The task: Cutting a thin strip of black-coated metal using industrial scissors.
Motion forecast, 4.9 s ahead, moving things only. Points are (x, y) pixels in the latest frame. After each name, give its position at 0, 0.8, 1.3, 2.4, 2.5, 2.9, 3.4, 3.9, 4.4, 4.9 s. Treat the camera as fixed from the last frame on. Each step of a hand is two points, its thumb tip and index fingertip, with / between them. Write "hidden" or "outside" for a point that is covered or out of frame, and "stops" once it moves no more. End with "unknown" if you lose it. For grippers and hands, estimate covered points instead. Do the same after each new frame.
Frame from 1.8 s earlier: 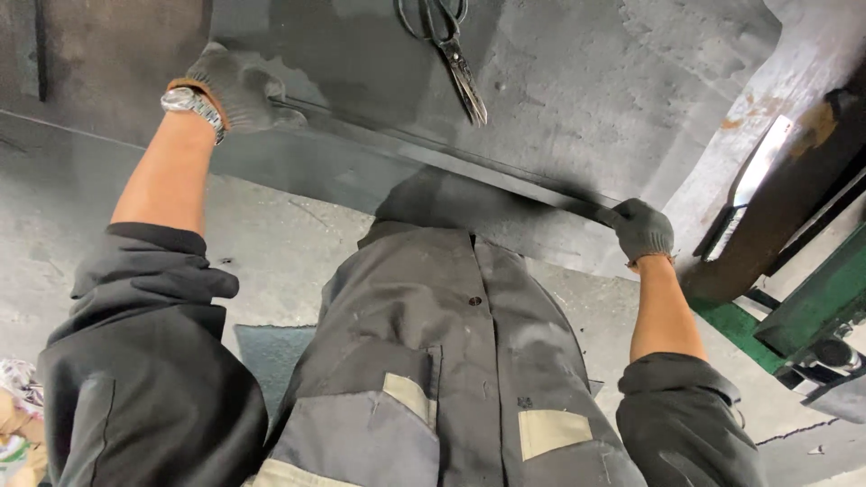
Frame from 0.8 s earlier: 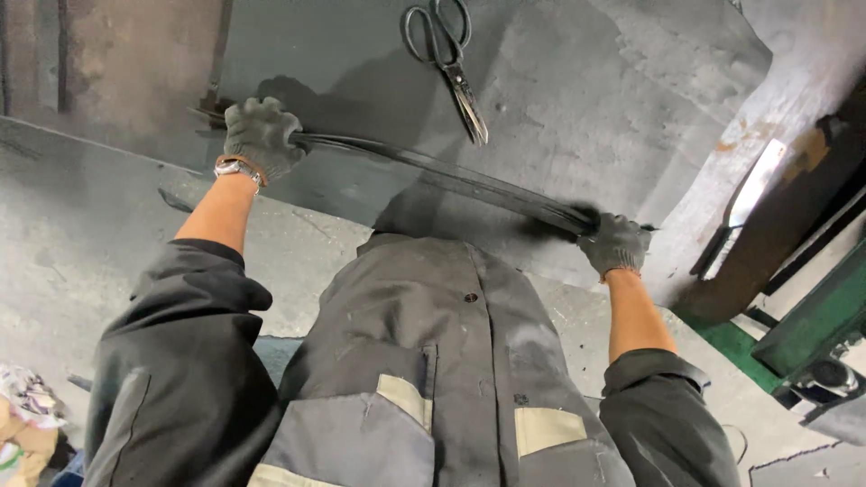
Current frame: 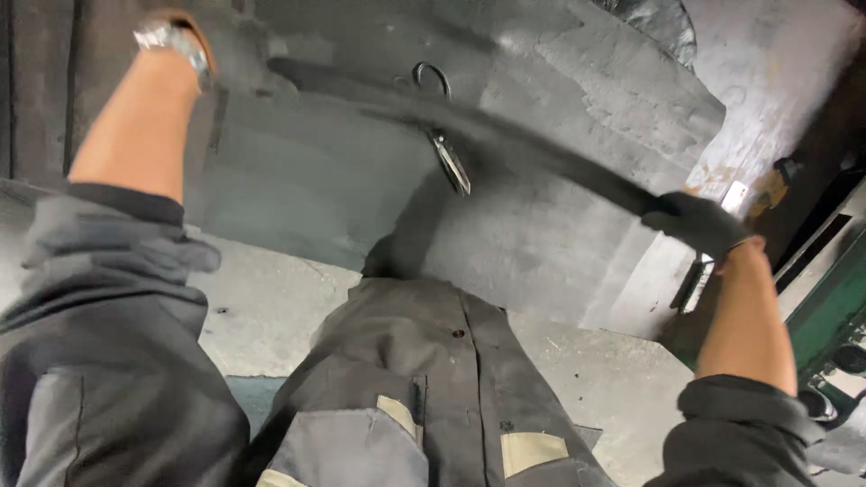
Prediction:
large metal scissors: (436, 133) (463, 52) (514, 109) (519, 111) (505, 101) (504, 131) (525, 113) (510, 134) (481, 127) (459, 122)
bundle of thin black strips: (467, 122) outside stops
large black-coated sheet: (440, 162) (440, 162) (440, 162) (440, 162) (440, 162) outside (267, 3) (346, 14) (401, 6) (399, 4)
left hand: (312, 139)/(307, 126) (452, 107)/(470, 106) (493, 125)/(478, 128) (502, 122)/(504, 121) (476, 114)/(473, 121) (453, 127)/(460, 131) (416, 83)/(420, 92) (438, 127)/(443, 137) (450, 125)/(455, 130) (436, 121)/(445, 123)
right hand: (643, 224)/(652, 213) (540, 218)/(563, 206) (542, 187)/(540, 175) (541, 132)/(568, 116) (537, 122)/(563, 113) (538, 136)/(560, 131) (569, 123)/(576, 129) (543, 139)/(558, 143) (512, 143)/(537, 139) (496, 141)/(526, 146)

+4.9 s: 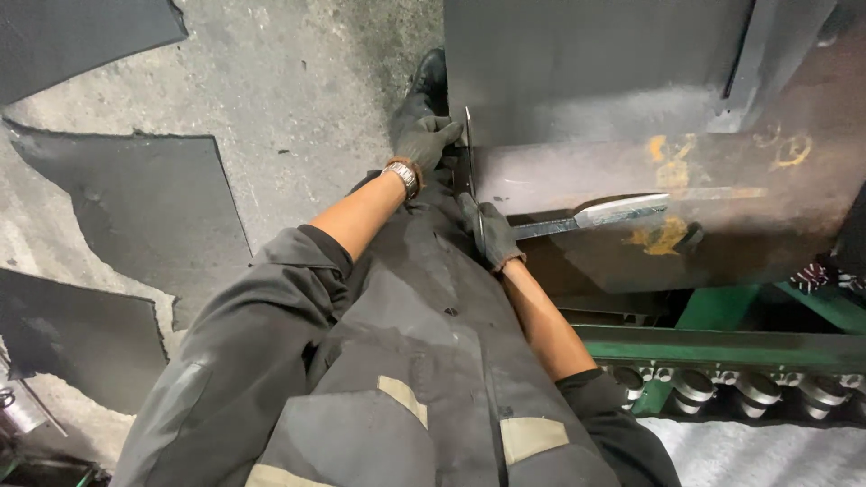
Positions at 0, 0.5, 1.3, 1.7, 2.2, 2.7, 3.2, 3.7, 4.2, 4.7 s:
large metal scissors: (472, 176) (470, 173) (466, 175) (465, 178) (469, 151) (464, 148) (462, 155) (470, 128) (461, 134) (458, 142)
left hand: (459, 125)/(459, 129) (457, 127)/(451, 131) (453, 128)/(453, 132) (451, 117)/(449, 128) (458, 129)/(456, 142) (455, 121)/(455, 128) (447, 92)/(434, 77) (458, 108)/(455, 95) (443, 86)/(435, 56) (444, 79)/(434, 61)
right hand: (464, 201)/(469, 223) (461, 197)/(459, 212) (454, 208)/(466, 212) (453, 212)/(466, 219) (456, 180)/(446, 186) (448, 178)/(450, 200) (448, 186)/(460, 199) (458, 163)/(459, 173) (453, 183)/(459, 180) (456, 184)/(463, 184)

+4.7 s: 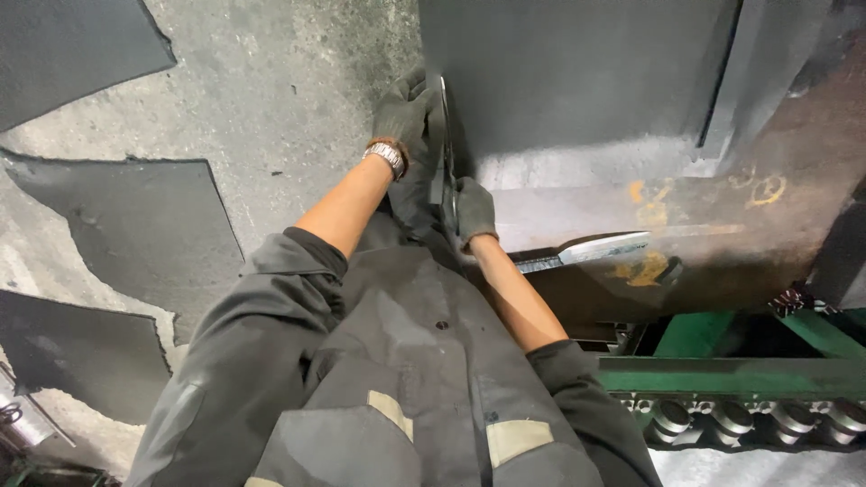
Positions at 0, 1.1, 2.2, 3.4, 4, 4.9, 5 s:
large metal scissors: (449, 149) (457, 166) (458, 153) (460, 123) (454, 137) (470, 148) (473, 151)
narrow black strip: (437, 160) (449, 174) (457, 183) (455, 167) (444, 166) (464, 166) (468, 169)
left hand: (433, 87)/(423, 68) (441, 112)/(434, 107) (449, 141)/(447, 140) (452, 122)/(452, 126) (438, 79)/(438, 81) (459, 140)/(457, 150) (464, 144)/(462, 156)
right hand: (447, 191)/(455, 190) (454, 199)/(460, 200) (456, 193)/(456, 191) (460, 166)/(455, 173) (455, 174)/(457, 176) (462, 187)/(468, 195) (464, 188)/(468, 201)

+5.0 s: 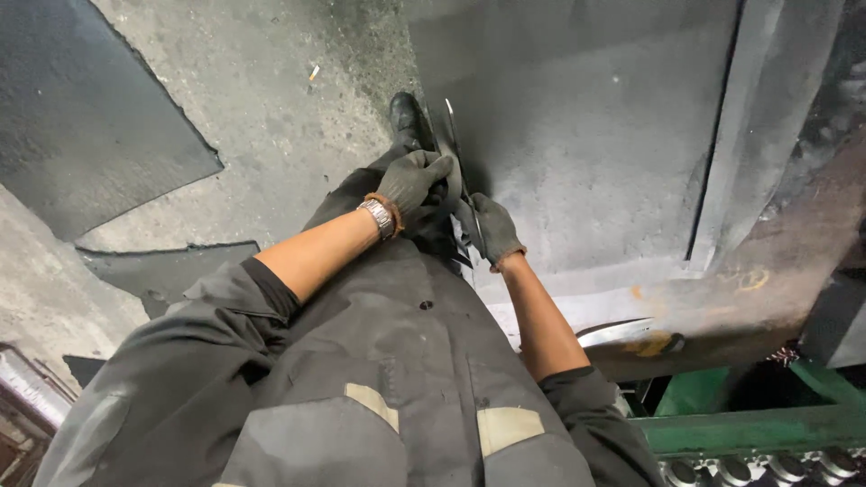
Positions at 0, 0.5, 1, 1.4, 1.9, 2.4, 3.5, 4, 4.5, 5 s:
large metal scissors: (461, 166) (453, 170) (449, 172) (445, 139) (442, 144) (441, 144) (439, 128) (446, 118) (440, 116) (434, 124)
narrow black strip: (455, 180) (448, 180) (433, 178) (437, 180) (438, 166) (434, 162) (424, 132) (430, 113) (429, 127) (423, 127)
left hand: (448, 157)/(448, 169) (431, 129)/(429, 132) (427, 121)/(431, 122) (428, 130)/(433, 139) (414, 87)/(418, 90) (415, 88)/(420, 89) (412, 63)/(414, 66) (423, 71)/(424, 74) (425, 96)/(423, 102) (408, 62)/(403, 69)
right hand: (456, 201)/(462, 214) (453, 204)/(460, 206) (440, 205)/(459, 213) (447, 182)/(452, 180) (436, 181)/(445, 184) (448, 183)/(448, 182) (434, 162)/(446, 168) (438, 145)/(447, 163) (430, 156)/(439, 163) (425, 159)/(438, 165)

